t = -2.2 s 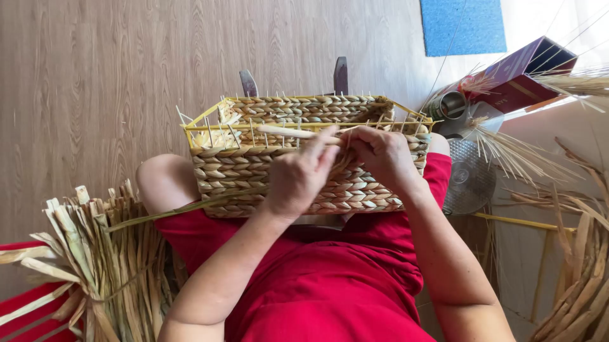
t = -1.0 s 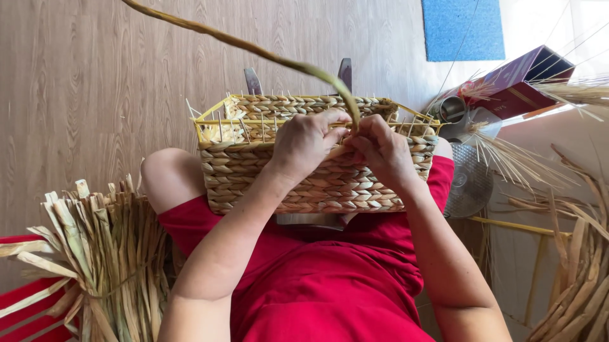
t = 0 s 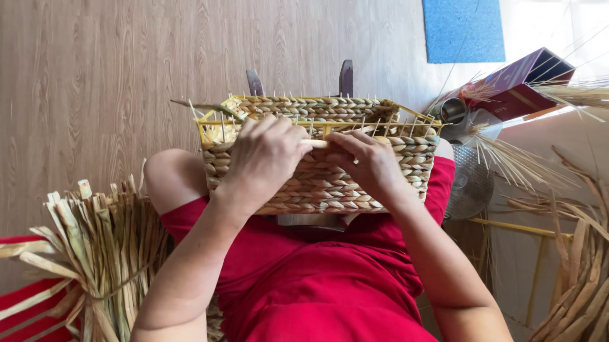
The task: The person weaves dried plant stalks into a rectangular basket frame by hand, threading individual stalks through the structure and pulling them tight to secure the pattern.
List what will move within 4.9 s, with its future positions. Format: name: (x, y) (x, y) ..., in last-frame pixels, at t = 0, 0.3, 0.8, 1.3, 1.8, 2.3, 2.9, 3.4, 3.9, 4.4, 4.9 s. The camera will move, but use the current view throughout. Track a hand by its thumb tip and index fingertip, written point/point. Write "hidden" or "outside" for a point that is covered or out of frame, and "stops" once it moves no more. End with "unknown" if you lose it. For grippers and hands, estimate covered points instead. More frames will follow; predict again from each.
rectangular woven basket: (318, 157) (317, 159) (320, 164) (313, 163) (315, 163) (316, 175) (307, 178) (300, 179) (293, 177) (313, 161) (317, 161)
yellowish tapered dried stalk: (224, 110) (232, 116) (250, 129) (223, 215) (233, 223) (233, 223) (233, 223) (233, 223) (233, 223) (223, 219) (225, 221)
short pale dried stalk: (315, 143) (316, 144) (330, 106) (326, 135) (322, 146) (307, 155) (297, 157) (297, 157) (297, 157) (317, 146) hidden
long greenish dried stalk: hidden hidden hidden hidden hidden hidden hidden hidden (37, 330) (180, 231) (193, 224)
left hand: (307, 150)/(303, 138) (318, 156)/(292, 143) (313, 164)/(312, 156) (314, 137)/(315, 138) (308, 134)/(310, 139) (282, 159)/(282, 160) (49, 223)/(47, 220) (89, 200)/(86, 202) (94, 178)/(72, 159) (313, 153)/(313, 143) (315, 141)/(308, 141)
right hand: (331, 157)/(330, 135) (338, 141)/(346, 127) (346, 140)/(346, 128) (332, 160)/(327, 149) (370, 162)/(364, 148) (435, 177)/(431, 173) (447, 182)/(439, 178) (446, 183)/(438, 179) (416, 174)/(411, 167) (332, 143)/(337, 137) (332, 144)/(337, 138)

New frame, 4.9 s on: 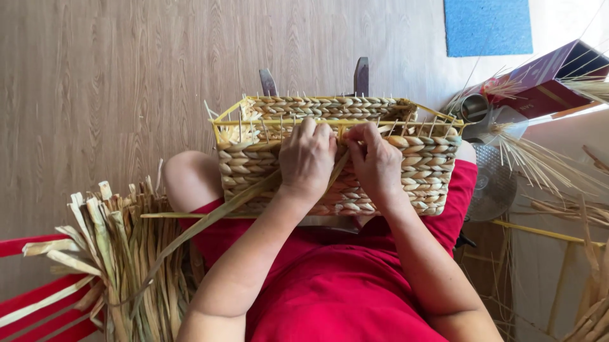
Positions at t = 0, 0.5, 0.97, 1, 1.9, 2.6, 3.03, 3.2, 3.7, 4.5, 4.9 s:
yellowish tapered dried stalk: (243, 216) (251, 211) (313, 158) (313, 158) (256, 164) (279, 148) (226, 161) (227, 165) (199, 186) (198, 209) (212, 202)
long greenish dried stalk: (211, 219) (218, 217) (189, 232) (184, 233) (187, 209) (183, 225) (183, 222) (183, 213) (194, 169) (186, 186) (190, 173)
left hand: (332, 136)/(326, 136) (343, 139)/(336, 139) (299, 168)/(308, 151) (298, 166)/(304, 153) (327, 141)/(330, 145) (263, 139)/(260, 141) (305, 154)/(310, 146) (303, 153)/(308, 143) (308, 140)/(292, 135) (277, 152)/(274, 144) (312, 163)/(295, 155)
right hand: (350, 139)/(355, 133) (357, 138)/(358, 133) (360, 140)/(358, 122) (357, 141)/(354, 122) (345, 143)/(340, 130) (332, 140)/(334, 135) (347, 132)/(341, 128) (335, 146)/(327, 131) (319, 139)/(322, 131) (319, 142)/(318, 134) (324, 135)/(326, 127)

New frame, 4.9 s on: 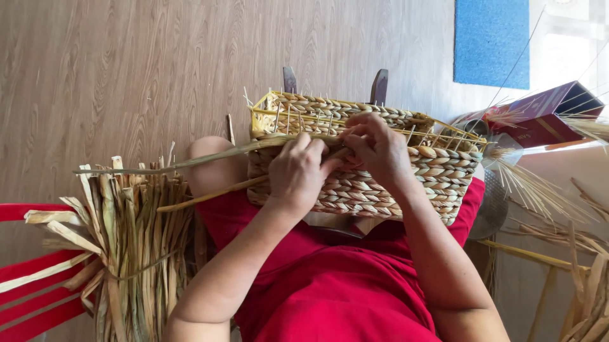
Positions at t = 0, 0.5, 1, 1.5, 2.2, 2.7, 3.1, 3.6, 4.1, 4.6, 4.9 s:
rectangular woven basket: (364, 158) (364, 156) (363, 156) (362, 160) (380, 185) (377, 178) (385, 181) (382, 178) stops
yellowish tapered dried stalk: (233, 188) (222, 152) (278, 166) (282, 143) (286, 179) (260, 202) (230, 198) (307, 168) (240, 201) (286, 202) (232, 230)
long greenish dried stalk: (214, 157) (193, 161) (206, 170) (196, 177) (198, 225) (221, 246) (203, 237) (221, 150) (235, 190) (187, 190) (211, 206)
left hand: (336, 160)/(320, 150) (326, 135)/(316, 128) (330, 132)/(326, 133) (275, 138)/(258, 136) (275, 186)/(265, 172) (335, 212)/(326, 191) (312, 185)/(315, 168) (312, 185)/(298, 176) (335, 175)/(334, 167) (271, 176)/(269, 168) (301, 192)/(292, 183)
right hand: (350, 134)/(353, 126) (332, 141)/(333, 131) (345, 132)/(348, 127) (352, 145)/(343, 124) (484, 179)/(485, 164) (485, 181)/(489, 167) (380, 186)/(377, 164) (333, 163)/(337, 156) (345, 156)/(341, 151) (332, 156)/(333, 153) (344, 153)/(345, 150)

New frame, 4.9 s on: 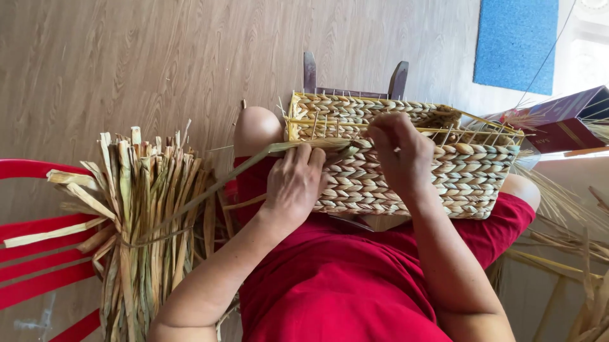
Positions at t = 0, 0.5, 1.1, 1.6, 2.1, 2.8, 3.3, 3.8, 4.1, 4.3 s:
yellowish tapered dried stalk: (252, 200) (251, 93) (248, 150) (250, 145) (195, 138) (247, 157) (306, 157) (223, 202) (297, 152) (283, 80)
long greenish dried stalk: (233, 175) (321, 150) (324, 155) (327, 159) (190, 174) (272, 209) (230, 170) (214, 178) (302, 150) (240, 189)
left hand: (322, 169)/(315, 159) (319, 146)/(299, 142) (339, 150)/(336, 138) (327, 178)/(318, 127) (295, 143)/(288, 122) (321, 141)/(316, 145) (300, 141)/(290, 123) (306, 168)/(302, 132) (281, 156)/(282, 161) (240, 103)/(266, 121)
right hand: (369, 131)/(370, 128) (343, 141)/(345, 134) (342, 140)/(341, 133) (344, 132)/(347, 121) (326, 144)/(328, 135) (345, 138)/(344, 124) (330, 144)/(326, 131) (337, 127)/(339, 119) (319, 155)/(318, 138) (320, 143)/(320, 135)

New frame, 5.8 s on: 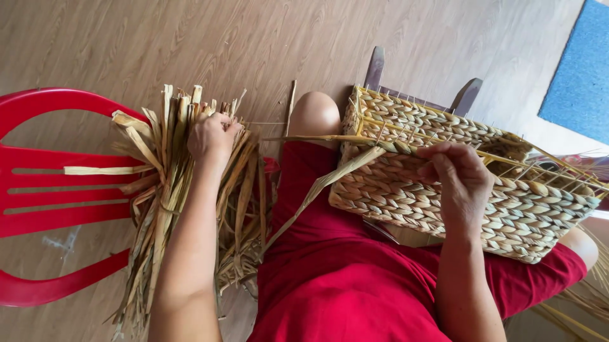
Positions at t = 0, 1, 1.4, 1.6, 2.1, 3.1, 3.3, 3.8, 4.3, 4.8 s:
yellowish tapered dried stalk: (324, 139) (308, 130) (308, 131) (307, 129) (323, 125) (336, 208) (342, 202) (366, 224) stops
long greenish dried stalk: (314, 192) (301, 214) (307, 211) (310, 211) (364, 152) (271, 96) (273, 86) (234, 158) (419, 159) (426, 157)
long tan dried stalk: (202, 161) (283, 171) (283, 170) (281, 177) (269, 181) (273, 203) (350, 174) (335, 188) (342, 198) (342, 198)
left hand: (237, 123)/(230, 123) (367, 146)/(364, 138) (372, 152)/(374, 140) (375, 141)/(370, 138) (348, 159)/(366, 132) (344, 145)/(342, 142) (346, 128)/(356, 123) (348, 129)/(355, 122) (330, 119)/(335, 122) (327, 118)/(330, 120)
right hand: (439, 153)/(435, 148) (387, 154)/(394, 151) (390, 163)/(396, 161) (385, 159)/(388, 155) (389, 131)/(390, 127) (373, 137)/(371, 125) (376, 158)/(368, 123) (365, 160)/(364, 130) (414, 174)/(409, 164) (414, 179)/(406, 175)

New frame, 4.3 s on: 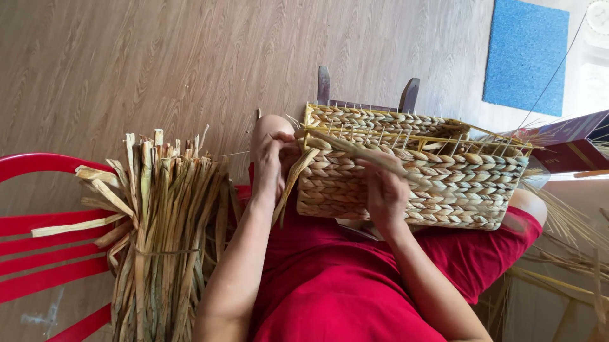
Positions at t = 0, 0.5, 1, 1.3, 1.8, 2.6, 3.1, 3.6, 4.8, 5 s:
rectangular woven basket: (412, 167) (408, 169) (409, 170) (410, 169) (404, 169) (411, 168) (413, 170) (428, 193) (421, 188) (422, 190)
long greenish dried stalk: (366, 155) (377, 152) (338, 150) (271, 144) (244, 132) (214, 146) (222, 142) (339, 146) (368, 265) (376, 258)
long tan dried stalk: (285, 195) (285, 195) (285, 195) (285, 195) (285, 195) (284, 151) (303, 145) (380, 204) (477, 329) (446, 306)
left hand: (285, 137)/(292, 138) (283, 136)/(287, 137) (270, 136)/(276, 137) (259, 140)/(253, 135) (202, 133)/(232, 135) (299, 155)/(292, 144) (300, 150)/(302, 150) (272, 116)/(271, 102) (435, 224)/(447, 217) (444, 217)/(455, 213)
right hand: (366, 169)/(358, 162) (367, 175)/(358, 172) (368, 178)/(359, 175) (369, 174)/(362, 165) (326, 166)/(319, 145) (323, 148)/(316, 138) (301, 154)/(311, 146) (406, 169)/(420, 172) (492, 240)/(501, 225) (492, 232)/(506, 222)

